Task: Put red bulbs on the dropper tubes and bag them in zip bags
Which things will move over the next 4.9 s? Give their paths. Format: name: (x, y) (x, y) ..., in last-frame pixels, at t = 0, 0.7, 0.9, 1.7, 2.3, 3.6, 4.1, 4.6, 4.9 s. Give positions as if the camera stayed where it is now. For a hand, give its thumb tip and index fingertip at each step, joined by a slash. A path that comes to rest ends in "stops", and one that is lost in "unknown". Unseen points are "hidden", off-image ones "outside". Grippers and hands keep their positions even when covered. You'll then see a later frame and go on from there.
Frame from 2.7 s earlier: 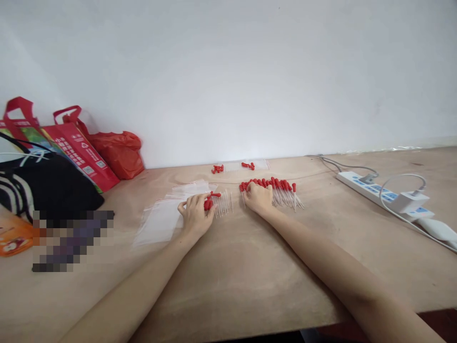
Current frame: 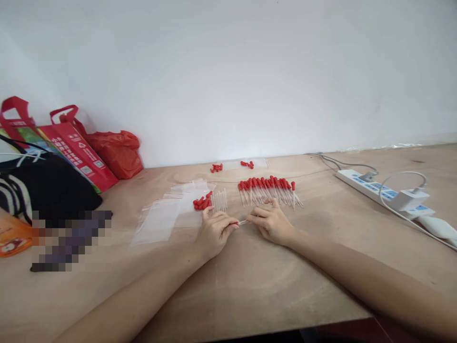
clear dropper tube: (243, 222) (244, 225) (244, 220) (244, 224) (258, 193) hidden hidden hidden hidden
red rubber bulb: hidden hidden hidden hidden hidden (200, 205) (201, 205) (234, 222) (235, 224)
clear dropper tube: hidden hidden hidden hidden hidden hidden (264, 206) (256, 210) (251, 213)
left hand: (237, 224)/(238, 226) (240, 227)/(239, 229) (238, 224)/(237, 222) (237, 225)/(238, 226) (217, 209)/(215, 193) (207, 205)/(204, 205) (206, 206)/(205, 205) (231, 223)/(233, 223) (238, 227)/(240, 221)
right hand: (255, 219)/(245, 222) (248, 225)/(246, 229) (251, 221)/(247, 221) (247, 224)/(250, 229) (261, 194)/(261, 197) (232, 201)/(231, 198) (269, 210)/(266, 208) (265, 213)/(263, 214) (259, 215)/(257, 216)

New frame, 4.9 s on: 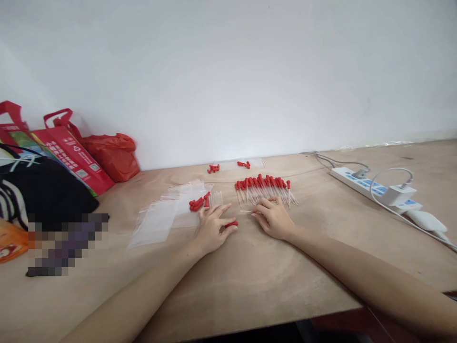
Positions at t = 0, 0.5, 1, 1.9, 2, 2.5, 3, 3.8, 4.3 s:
red rubber bulb: (232, 224) (230, 217) (233, 223) (233, 228) (233, 225) (235, 227) (260, 182) hidden hidden
clear dropper tube: (247, 212) (243, 217) (242, 222) (242, 226) (242, 223) (242, 225) hidden hidden hidden
red rubber bulb: hidden hidden hidden hidden hidden hidden hidden (192, 204) (218, 209)
left hand: (235, 227)/(236, 221) (230, 218)/(234, 216) (234, 223)/(236, 226) (237, 228)/(238, 230) (236, 225)/(237, 228) (235, 227)/(241, 229) (201, 204)/(202, 200) (197, 199)/(198, 200) (216, 211)/(222, 206)
right hand: (255, 214)/(253, 215) (252, 217)/(249, 218) (254, 219)/(248, 222) (247, 223)/(249, 231) (246, 221)/(247, 228) (247, 225)/(251, 227) (260, 184)/(261, 183) (218, 201)/(222, 202) (252, 208)/(248, 206)

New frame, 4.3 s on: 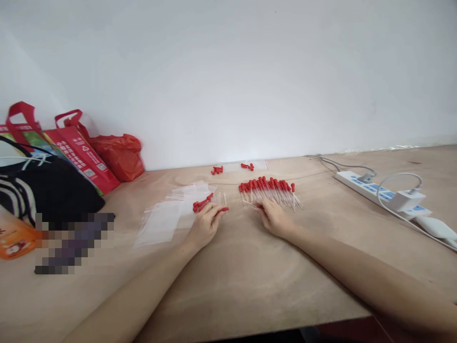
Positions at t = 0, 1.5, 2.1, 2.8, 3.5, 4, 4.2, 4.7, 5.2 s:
red rubber bulb: (224, 210) (237, 229) (232, 222) (237, 228) (276, 183) hidden hidden hidden hidden
clear dropper tube: (249, 203) (246, 227) (245, 221) (246, 226) hidden hidden hidden hidden hidden
red rubber bulb: hidden hidden hidden hidden hidden hidden hidden (195, 203) (229, 218)
clear dropper tube: hidden hidden hidden hidden hidden hidden (226, 204) (233, 198) (261, 210)
left hand: (221, 212)/(227, 207) (242, 229)/(241, 231) (239, 227)/(235, 214) (241, 229)/(241, 230) (234, 228)/(236, 220) (227, 216)/(227, 212) (206, 202)/(203, 198) (198, 203)/(200, 202) (225, 218)/(230, 213)
right hand: (258, 210)/(253, 208) (253, 228)/(256, 233) (250, 217)/(254, 227) (252, 226)/(253, 229) (272, 187)/(273, 183) (251, 192)/(254, 195) (228, 201)/(234, 196) (241, 206)/(239, 200) (269, 214)/(264, 213)

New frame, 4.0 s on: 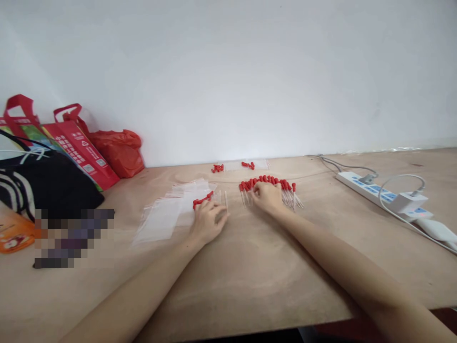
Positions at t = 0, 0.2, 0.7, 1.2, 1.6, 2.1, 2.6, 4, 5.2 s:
red rubber bulb: hidden hidden (195, 201) (228, 216) (230, 217) (235, 215) (236, 216) (238, 227) hidden
clear dropper tube: hidden (226, 202) (233, 197) (261, 209) (247, 216) (247, 213) (245, 217) (246, 225) hidden
left hand: (226, 214)/(227, 210) (206, 200)/(203, 196) (198, 200)/(200, 200) (225, 216)/(230, 211) (232, 218)/(231, 218) (235, 216)/(238, 214) (235, 216)/(238, 218) (243, 226)/(241, 229) (205, 203)/(202, 203)
right hand: (252, 191)/(254, 193) (228, 199)/(234, 195) (241, 204)/(239, 198) (269, 213)/(264, 212) (255, 217)/(255, 219) (255, 216)/(253, 216) (253, 218)/(250, 217) (248, 223)/(253, 232) (229, 199)/(233, 201)

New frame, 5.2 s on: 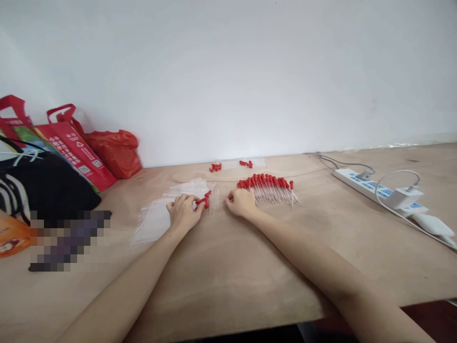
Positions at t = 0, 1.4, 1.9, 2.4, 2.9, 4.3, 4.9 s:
red rubber bulb: (198, 202) (234, 217) (235, 217) (236, 221) (236, 223) (233, 187) (236, 187)
clear dropper tube: hidden (250, 211) (243, 216) (244, 219) (244, 222) hidden hidden
left hand: (203, 203)/(199, 203) (234, 218)/(236, 218) (234, 218)/(236, 218) (234, 220)/(236, 223) (236, 223)/(236, 225) (203, 206)/(199, 205) (202, 201)/(201, 203)
right hand: (227, 198)/(231, 201) (258, 215)/(252, 212) (252, 219)/(245, 217) (254, 219)/(245, 219) (250, 221)/(250, 225) (236, 193)/(238, 192) (211, 201)/(218, 202)

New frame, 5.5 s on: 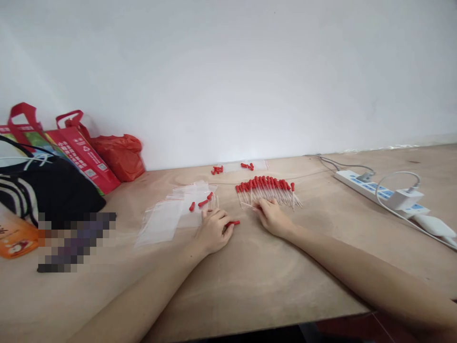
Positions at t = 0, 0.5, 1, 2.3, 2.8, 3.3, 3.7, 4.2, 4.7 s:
red rubber bulb: (234, 223) (236, 218) (237, 221) (232, 230) (237, 224) (235, 221) (249, 188) hidden hidden
clear dropper tube: (248, 205) (247, 218) (246, 222) (242, 227) (247, 223) (246, 220) hidden hidden hidden
left hand: (232, 224)/(234, 225) (235, 220)/(237, 221) (236, 222)/(240, 224) (243, 231)/(240, 223) (238, 224)/(240, 226) (237, 222)/(239, 223) (208, 207)/(205, 202) (197, 206)/(197, 203) (193, 206)/(194, 207)
right hand: (256, 208)/(254, 210) (258, 219)/(253, 219) (257, 223)/(251, 223) (244, 224)/(249, 233) (253, 223)/(252, 226) (249, 222)/(250, 227) (250, 192)/(249, 190) (236, 192)/(237, 192) (216, 201)/(220, 197)

